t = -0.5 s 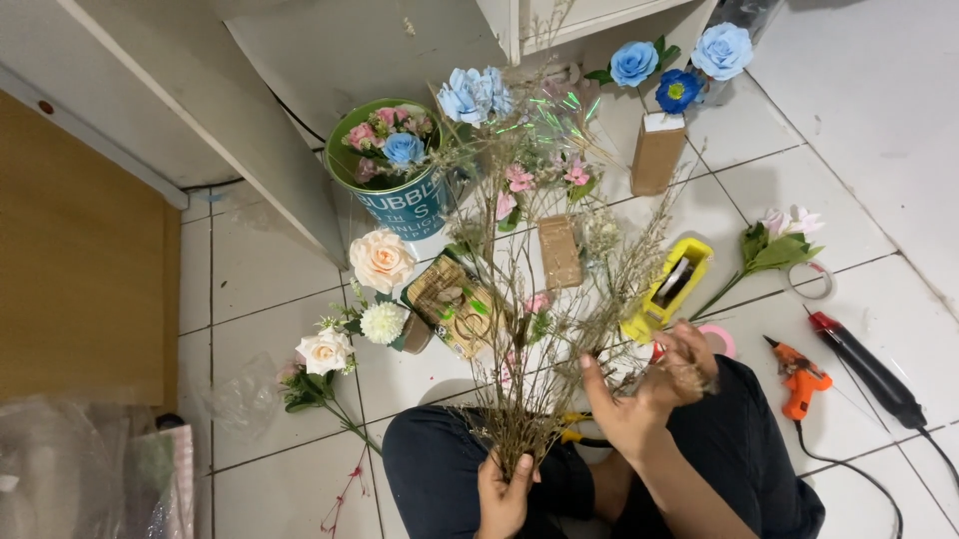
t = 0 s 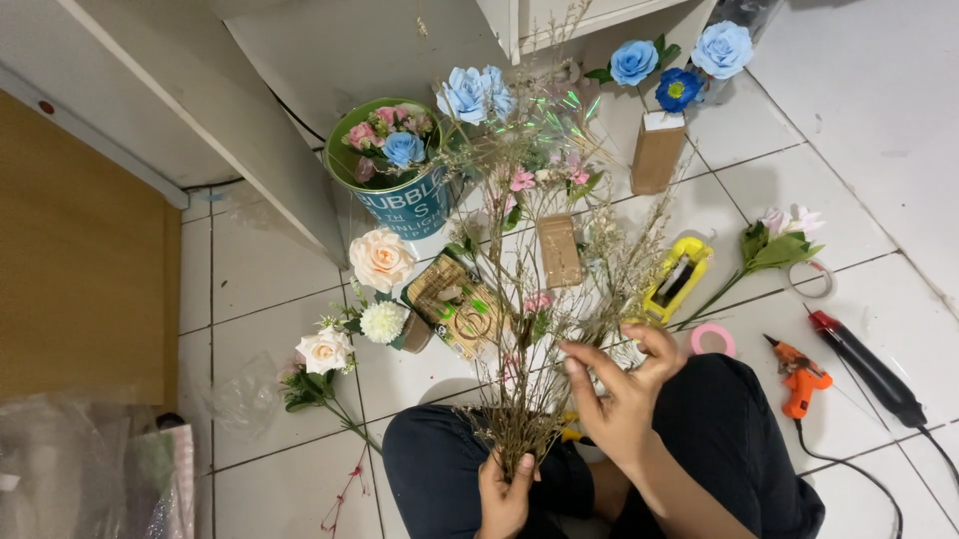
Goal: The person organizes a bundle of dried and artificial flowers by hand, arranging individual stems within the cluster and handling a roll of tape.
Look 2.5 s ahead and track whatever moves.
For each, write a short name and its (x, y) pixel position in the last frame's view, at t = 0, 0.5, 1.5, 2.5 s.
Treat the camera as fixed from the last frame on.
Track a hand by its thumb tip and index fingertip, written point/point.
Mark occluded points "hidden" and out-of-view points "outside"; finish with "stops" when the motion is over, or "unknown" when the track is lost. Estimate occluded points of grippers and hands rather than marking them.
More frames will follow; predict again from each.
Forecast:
bundle of dried flower stems: (521, 337) (533, 334) (501, 332) (422, 322)
small dried sprig: hidden hidden (576, 310) (582, 334)
left hand: (527, 452)/(528, 471) (530, 452)/(531, 472) (512, 435)/(516, 450) (464, 422)/(468, 419)
right hand: (569, 358)/(568, 345) (564, 341)/(570, 343) (568, 349)/(569, 363) (592, 353)/(607, 369)

